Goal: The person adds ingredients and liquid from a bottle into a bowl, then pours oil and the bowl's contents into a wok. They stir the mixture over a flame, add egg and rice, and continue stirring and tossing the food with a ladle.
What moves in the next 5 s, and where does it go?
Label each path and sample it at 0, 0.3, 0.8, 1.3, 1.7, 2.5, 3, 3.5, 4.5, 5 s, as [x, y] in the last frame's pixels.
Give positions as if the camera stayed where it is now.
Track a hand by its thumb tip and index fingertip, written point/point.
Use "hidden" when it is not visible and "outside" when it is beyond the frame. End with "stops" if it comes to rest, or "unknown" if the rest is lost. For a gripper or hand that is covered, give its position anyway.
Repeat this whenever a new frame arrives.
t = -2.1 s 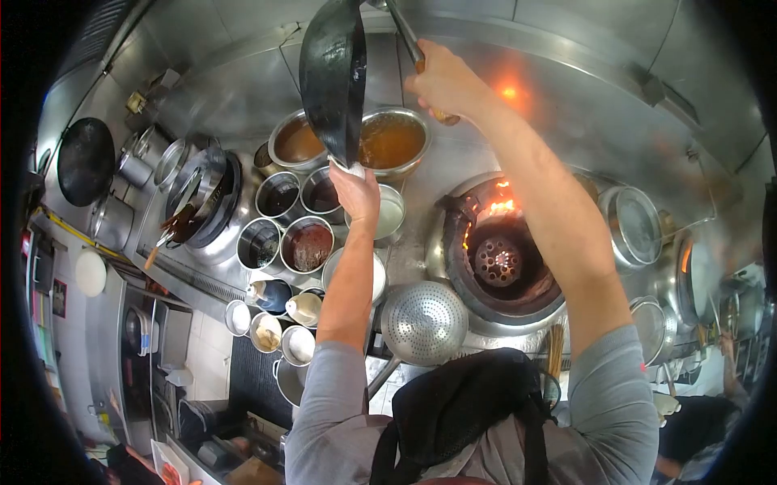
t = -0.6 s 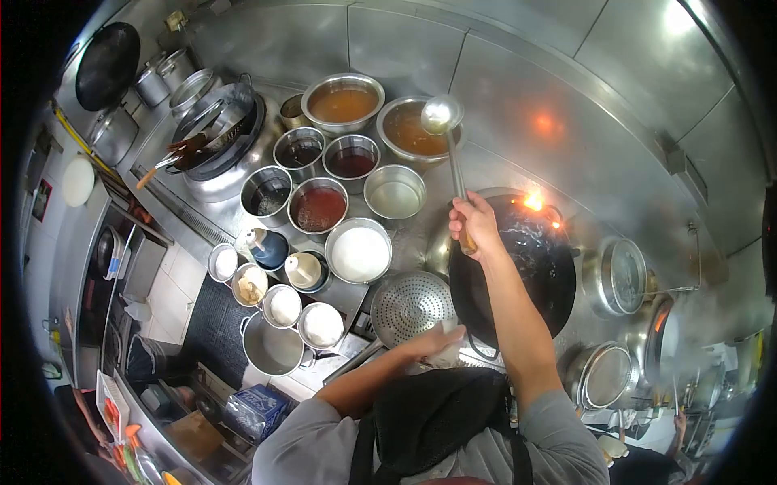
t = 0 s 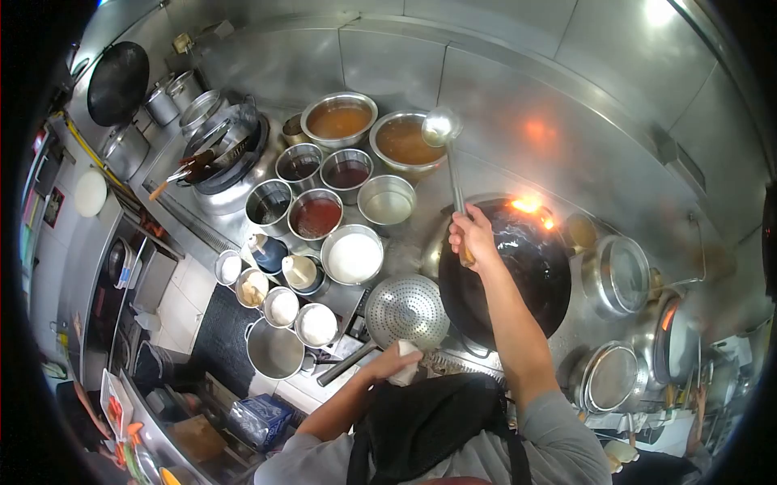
long steel ladle: [454, 179] [529, 253] [578, 358] [553, 342] [552, 346] [388, 457] outside outside outside outside
left hand: [421, 353]/[419, 351] [411, 377]/[402, 357] [422, 382]/[406, 363] [478, 366]/[477, 358] [497, 366]/[494, 360] outside outside outside outside outside
right hand: [456, 217]/[463, 204] [541, 306]/[539, 286] [592, 399]/[592, 382] [550, 392]/[561, 371] [556, 399]/[566, 379] [468, 458]/[440, 460] outside outside outside outside

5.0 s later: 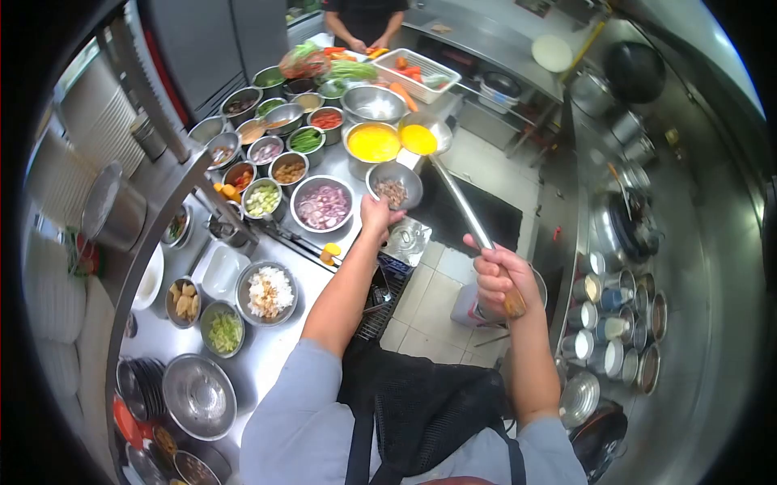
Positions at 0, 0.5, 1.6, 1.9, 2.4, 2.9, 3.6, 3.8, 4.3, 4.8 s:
long steel ladle: [459, 202] [597, 368] outside outside outside outside [573, 482] [584, 472] stops
small steel meat bowl: [395, 187] [560, 283] [625, 450] [633, 457] [627, 448] [626, 408] [405, 361] [309, 337] [159, 341] [173, 349]
left hand: [388, 198]/[384, 199] [533, 283]/[533, 277] [615, 437]/[619, 435] [624, 442]/[628, 441] [618, 436]/[622, 434] [609, 403]/[610, 398] [392, 363]/[388, 354] [306, 340]/[298, 334] [169, 331]/[170, 327] [265, 307]/[265, 303]
right hand: [491, 252]/[473, 240] [586, 426]/[582, 407] outside outside outside outside outside [561, 484]/[562, 483] [573, 455]/[571, 452] [563, 482]/[563, 481]

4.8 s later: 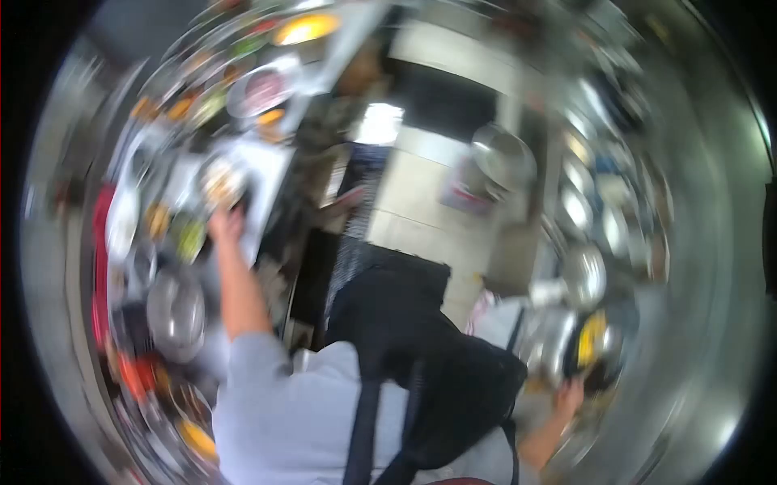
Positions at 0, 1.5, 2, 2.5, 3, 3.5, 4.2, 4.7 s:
long steel ladle: [591, 366] [602, 381] [601, 374] [568, 394] [603, 396] [601, 395] [594, 377] [588, 382]
steel rice bowl: [223, 186] [651, 322] [665, 330] [640, 356] [677, 355] [671, 349] [377, 210] [251, 172]
left hand: [222, 198]/[224, 197] [618, 299]/[621, 295] [632, 308]/[635, 304] [613, 336]/[615, 338] [640, 332]/[643, 333] [634, 305]/[639, 300] [345, 206]/[338, 197] [255, 181]/[259, 183]
right hand: [574, 381]/[575, 380] [571, 393]/[584, 395] [569, 388]/[582, 389] [528, 420]/[548, 415] [567, 421]/[585, 419] [562, 418]/[578, 416] [572, 396]/[582, 391] [579, 390]/[586, 385]

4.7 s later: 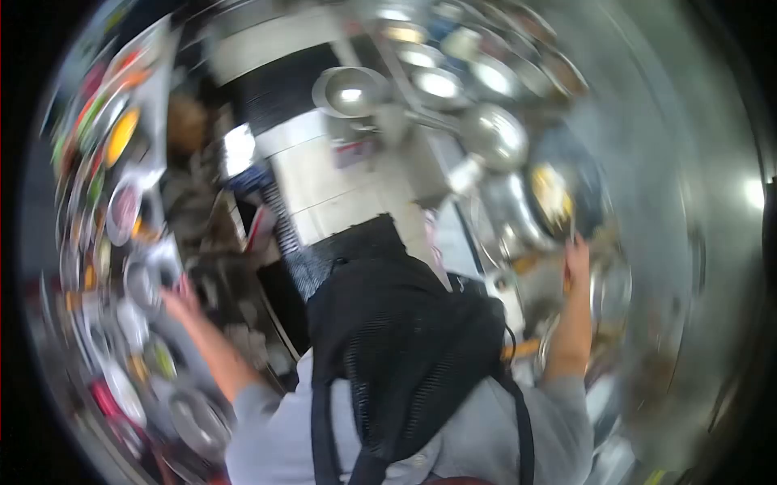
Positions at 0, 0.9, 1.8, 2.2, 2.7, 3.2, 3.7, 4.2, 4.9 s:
long steel ladle: [572, 228] [573, 239] [579, 204] [582, 206] [566, 249] [559, 236] [572, 231] [598, 221] [587, 213]
white folded cloth: [465, 176] [479, 168] [532, 204] [530, 202] [527, 206] [514, 214] [535, 204] [529, 198] [529, 201]
steel rice bowl: [153, 279] [263, 255] hidden hidden hidden hidden hidden hidden hidden
left hand: [166, 280]/[173, 279] [485, 179]/[477, 164] [545, 204]/[542, 203] [542, 203]/[541, 202] [543, 204]/[545, 203] [531, 214]/[529, 214] [542, 206]/[541, 208] [538, 198]/[540, 197] [538, 202]/[539, 200]
right hand: [568, 242]/[572, 232] [563, 283]/[570, 271] [568, 242]/[574, 237] [569, 250]/[577, 241] [580, 298]/[579, 287] [562, 282]/[565, 272] [576, 276]/[578, 267] [582, 258]/[591, 251] [576, 252]/[582, 246]

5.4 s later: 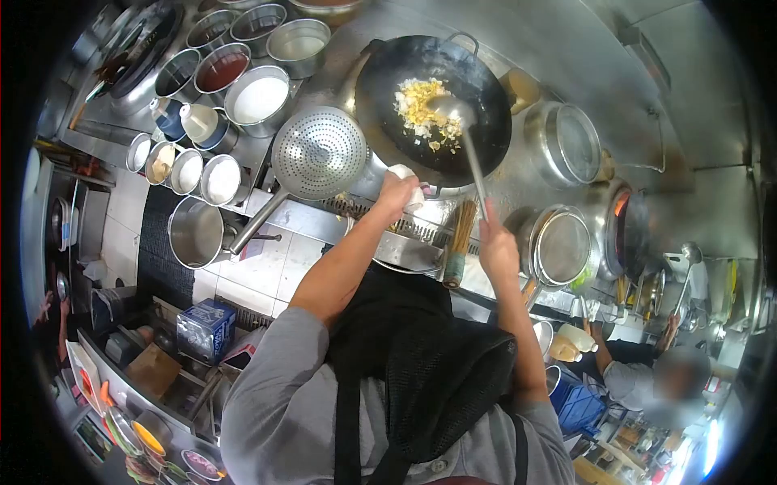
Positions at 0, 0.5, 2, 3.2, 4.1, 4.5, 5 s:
large black wok: [432, 112] [432, 112] [434, 111] [433, 109] [425, 120] [435, 136] [428, 163]
long steel ladle: [471, 158] [465, 163] [467, 168] [460, 166] [460, 188] [466, 174] [482, 243]
white folded cloth: [408, 187] [408, 185] [406, 182] [409, 182] [413, 199] [410, 231] [392, 269]
left hand: [417, 182]/[419, 177] [416, 178]/[413, 173] [415, 179]/[412, 173] [415, 178]/[413, 174] [417, 197]/[415, 193] [417, 227]/[418, 221] [409, 251]/[408, 236]
right hand: [485, 226]/[490, 207] [486, 225]/[490, 206] [482, 226]/[486, 207] [477, 224]/[482, 204] [501, 267]/[500, 246] [496, 240]/[498, 218] [532, 292]/[522, 274]

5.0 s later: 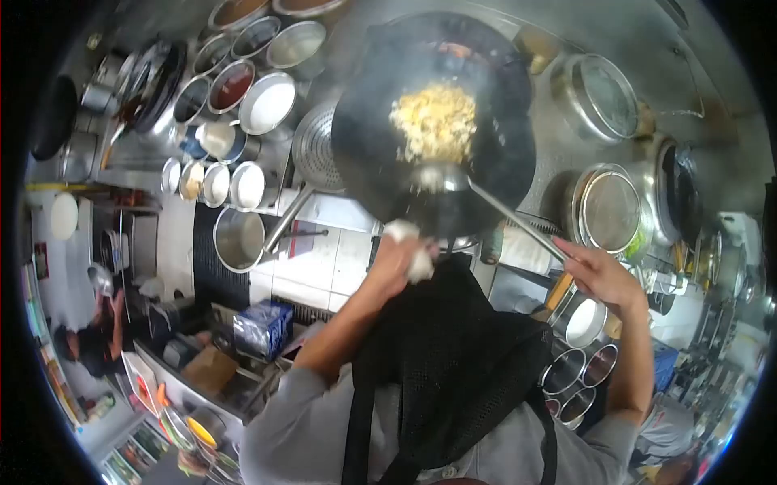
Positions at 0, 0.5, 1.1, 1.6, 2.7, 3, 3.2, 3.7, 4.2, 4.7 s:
large black wok: [433, 133] [442, 125] [443, 81] [440, 79] [442, 80] [440, 79] [443, 79] [443, 80] [437, 94] [434, 131]
long steel ladle: [504, 211] [492, 153] [484, 116] [463, 136] [476, 139] [457, 131] [458, 106] [468, 126] [502, 162] [489, 161]
white folded cloth: [412, 249] [413, 239] [426, 161] [426, 161] [428, 160] [428, 161] [430, 160] [428, 159] [423, 179] [416, 252]
left hand: [426, 228]/[426, 213] [430, 227]/[430, 211] [435, 157]/[435, 150] [435, 155]/[434, 149] [434, 153]/[430, 149] [436, 155]/[432, 150] [434, 155]/[432, 153] [436, 154]/[434, 151] [430, 177]/[432, 169] [434, 241]/[434, 232]
right hand: [565, 263]/[554, 243] [521, 226]/[525, 200] [508, 184]/[510, 156] [489, 192]/[493, 171] [501, 199]/[507, 176] [484, 187]/[486, 165] [480, 170]/[484, 147] [493, 178]/[497, 154] [539, 245]/[541, 219] [522, 217]/[523, 191]

